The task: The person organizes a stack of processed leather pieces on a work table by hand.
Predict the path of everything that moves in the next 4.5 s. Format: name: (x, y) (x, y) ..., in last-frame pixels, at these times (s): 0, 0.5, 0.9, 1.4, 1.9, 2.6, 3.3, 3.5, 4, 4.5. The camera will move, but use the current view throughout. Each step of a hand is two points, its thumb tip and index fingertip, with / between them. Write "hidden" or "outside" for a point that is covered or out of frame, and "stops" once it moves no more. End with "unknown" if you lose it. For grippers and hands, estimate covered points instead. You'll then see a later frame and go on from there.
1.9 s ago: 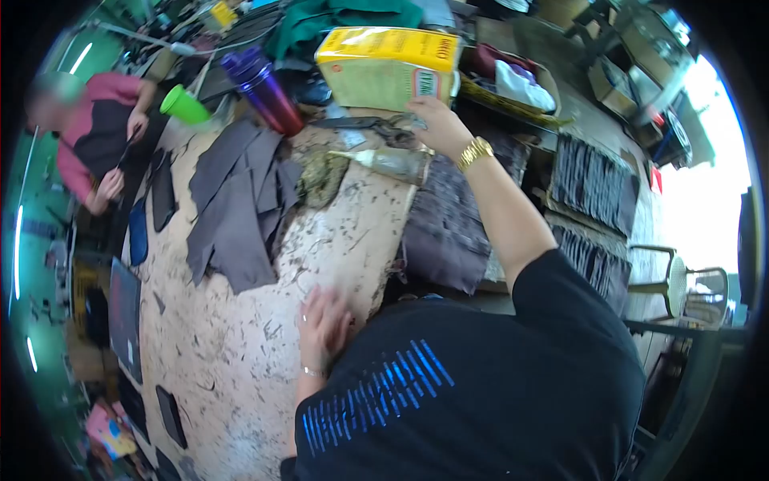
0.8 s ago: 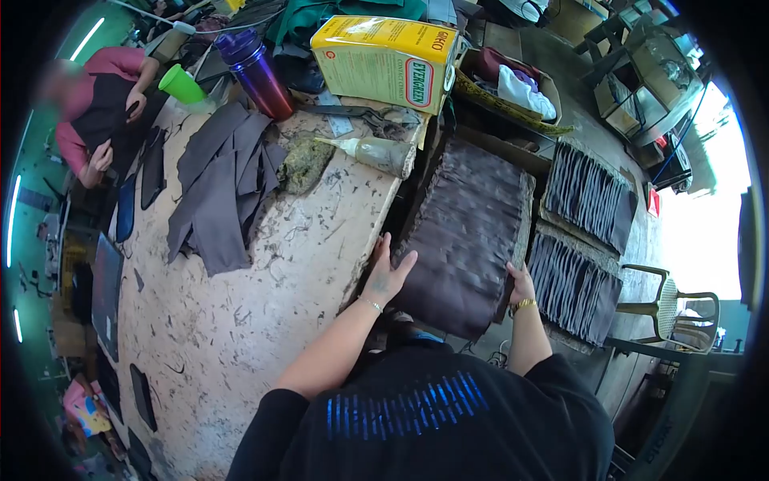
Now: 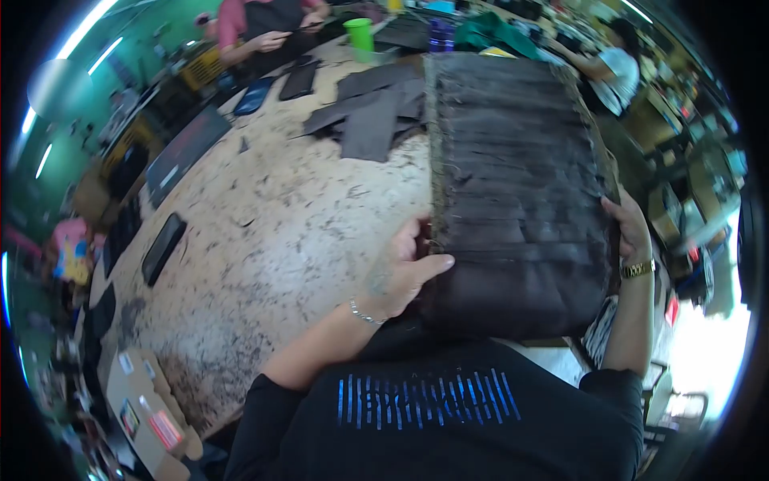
worn rectangular work board: (519, 192) (249, 237) (255, 252) (255, 252) (255, 252) (255, 252) (255, 252) (251, 251) (264, 272) (269, 279)
small bunch of brown leather pieces: (517, 277) (316, 242) (295, 209) (295, 209) (295, 209) (292, 208) (297, 215) (297, 215) (310, 216) (307, 212)
large bunch of brown leather pieces: (511, 150) (211, 235) (222, 266) (222, 266) (222, 266) (222, 266) (222, 266) (217, 267) (233, 292) (240, 297)
left hand: (450, 260)/(445, 215) (300, 298)/(273, 298) (332, 287)/(329, 288) (293, 311)/(276, 302) (349, 405)/(350, 406) (300, 255)/(287, 241) (230, 325)/(226, 325) (207, 317)/(218, 324) (261, 338)/(254, 345) (314, 287)/(289, 270)
right hand: (604, 196)/(598, 178) (268, 173)/(256, 160) (258, 186)/(256, 171) (323, 259)/(307, 238) (314, 263)/(295, 242) (296, 200)/(293, 205) (303, 280)/(278, 250) (311, 278)/(288, 248) (347, 277)/(321, 255) (329, 273)/(302, 239)

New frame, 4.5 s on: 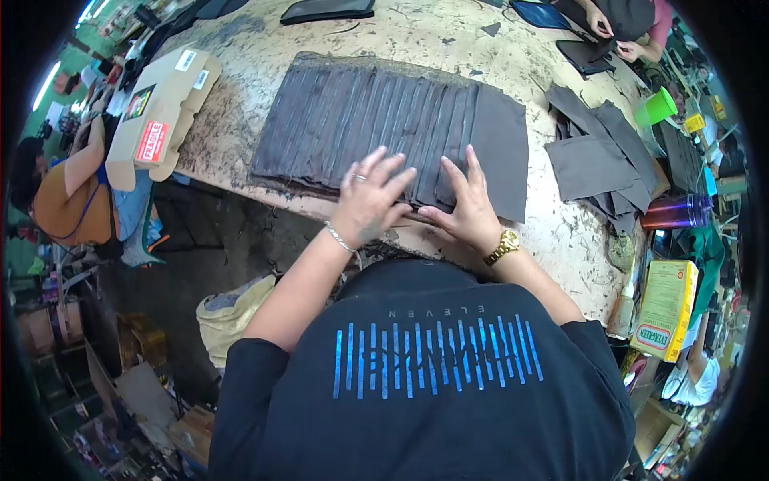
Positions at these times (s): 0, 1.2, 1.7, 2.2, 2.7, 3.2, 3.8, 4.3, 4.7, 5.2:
small bunch of brown leather pieces: (478, 150) (453, 138) (484, 44) (481, 52) (482, 40) stops
large bunch of brown leather pieces: (342, 123) (342, 123) (342, 123) (342, 123) (342, 123) (328, 119) (322, 119) (312, 115) (318, 113) (339, 20)
left hand: (403, 203)/(406, 167) (364, 207)/(364, 153) (377, 190)/(346, 140) (308, 239)/(278, 221) (260, 159)/(249, 150) (288, 168)/(287, 144) (269, 174)/(272, 159) (288, 162)/(300, 147) (285, 161)/(298, 145) (291, 41)/(309, 32)
right hand: (426, 209)/(447, 159) (455, 163)/(444, 148) outside/(493, 5) (478, 6)/outside (311, 198)/(304, 161) (318, 161)/(315, 154) (320, 153)/(322, 150) (303, 171)/(312, 120) (331, 190)/(314, 149) (354, 44)/(339, 38)

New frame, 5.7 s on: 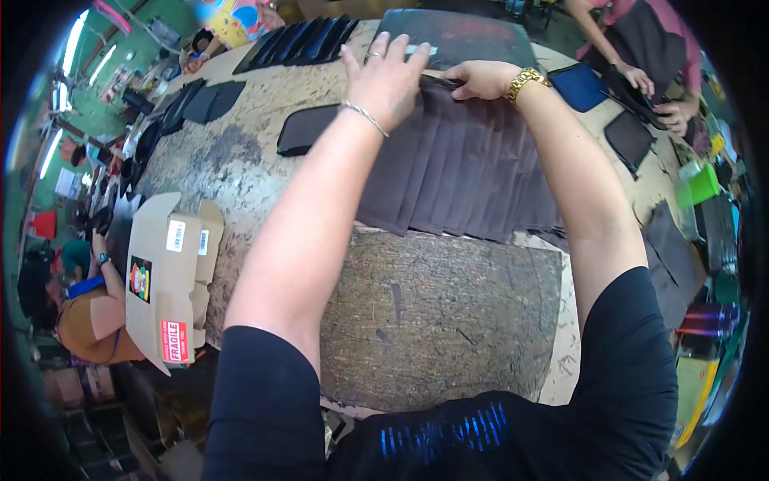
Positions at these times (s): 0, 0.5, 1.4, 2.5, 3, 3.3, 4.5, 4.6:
rectangular brown leather piece: (390, 178) (379, 158) (382, 161) (400, 120) (531, 14) (496, 250) (336, 303) (337, 303)
left hand: (410, 82)/(423, 44) (370, 296)/(358, 271) (373, 182)/(350, 172) (380, 159)/(353, 145) (369, 183)/(357, 167) (377, 229)/(368, 206) (299, 350)/(277, 328) (297, 350)/(273, 329)
right hand: (456, 96)/(441, 82) (371, 223)/(371, 199) (385, 160)/(394, 164) (410, 97)/(421, 101) outside (456, 335)/(451, 338) (348, 250)/(354, 231) (349, 248)/(354, 229)

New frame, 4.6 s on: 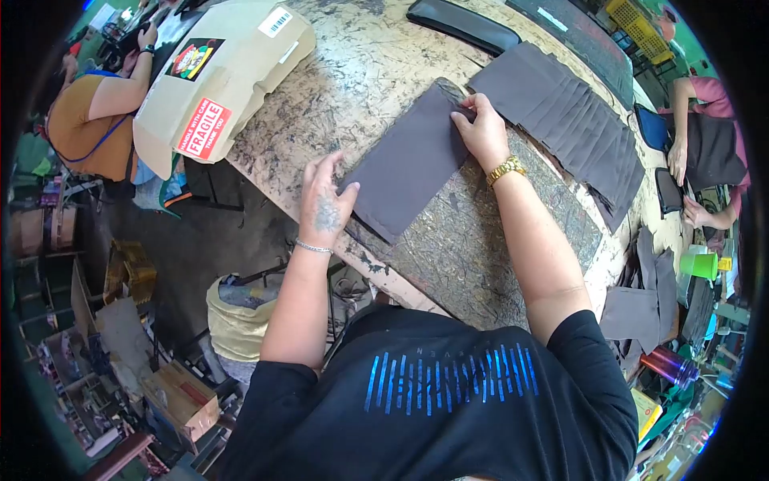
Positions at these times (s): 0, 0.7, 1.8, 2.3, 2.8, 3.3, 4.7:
rectangular brown leather piece: (512, 79) (512, 79) (519, 70) (646, 50) (542, 261) (527, 262) (417, 151)
left hand: (353, 187)/(340, 153) (426, 212)/(426, 171) (533, 127)/(533, 100) (526, 127)/(516, 109) (507, 187)/(510, 215) (497, 267)/(512, 243) (451, 224)/(443, 177)
right hand: (456, 114)/(467, 103) (459, 111)/(464, 91) (536, 80)/(536, 83) unknown

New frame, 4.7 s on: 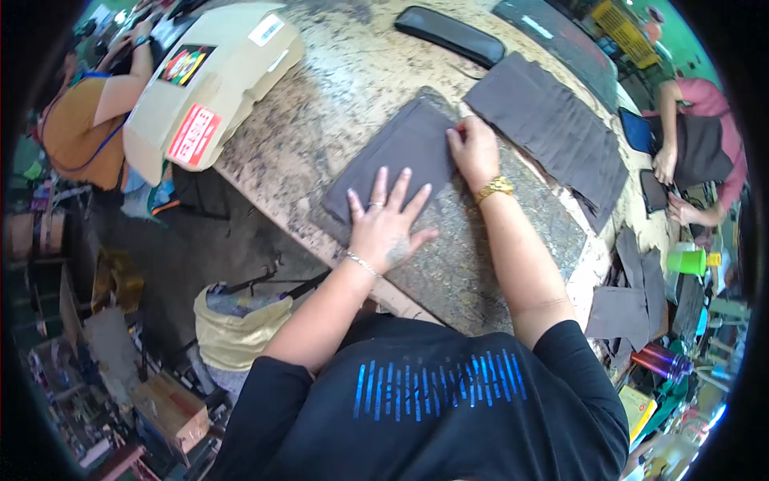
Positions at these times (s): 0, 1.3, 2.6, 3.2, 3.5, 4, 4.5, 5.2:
rectangular brown leather piece: (502, 87) (508, 91) (501, 246) (494, 246) (510, 260) (520, 264) (430, 196) (407, 183)
left hand: (436, 229)/(428, 183) (506, 102)/(499, 87) (492, 267)/(493, 220) (482, 261)/(487, 249) (506, 273)/(515, 271) (489, 285)/(507, 256) (376, 232)/(369, 208) (343, 204)/(337, 187)
right hand: (450, 131)/(462, 127) (512, 100)/(519, 94) (521, 272)/(538, 258) (525, 223)/(537, 210) (563, 216)/(577, 188) (571, 244)/(570, 240) (468, 133)/(481, 128) (450, 126)/(462, 119)

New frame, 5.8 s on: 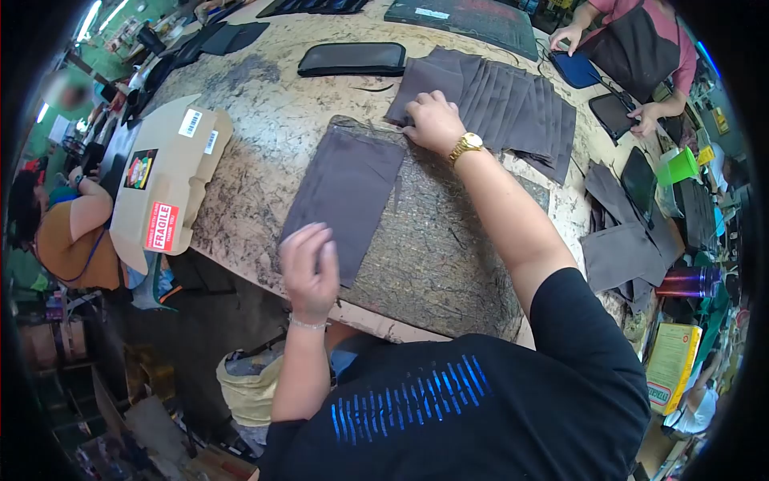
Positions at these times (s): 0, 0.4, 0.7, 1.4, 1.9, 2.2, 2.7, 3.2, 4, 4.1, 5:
rectangular brown leather piece: (423, 87) (430, 84) (440, 81) (618, 43) (519, 284) (507, 287) (346, 230) (341, 223) (345, 188) stops
rectangular brown leather piece: hidden hidden hidden (433, 83) (433, 83) (433, 83) (433, 83) (433, 83) (435, 82) (434, 83) (509, 14)
left hand: (329, 244)/(328, 233) (421, 158)/(418, 143) (438, 133)/(434, 113) (429, 110)/(424, 100) (482, 273)/(462, 254) (477, 291)/(470, 282) (321, 262)/(299, 250) (316, 262)/(291, 245) (388, 227)/(361, 196) (395, 210)/(368, 173) (443, 124)/(428, 123)
right hand: (411, 125)/(413, 111) (418, 104)/(422, 104) (428, 102)/(430, 92) (622, 74)/(622, 68) (566, 242)/(582, 232) (551, 248)/(560, 248) (382, 142)/(388, 129) (371, 151)/(383, 137) (418, 115)/(426, 113) (423, 110)/(426, 110) outside

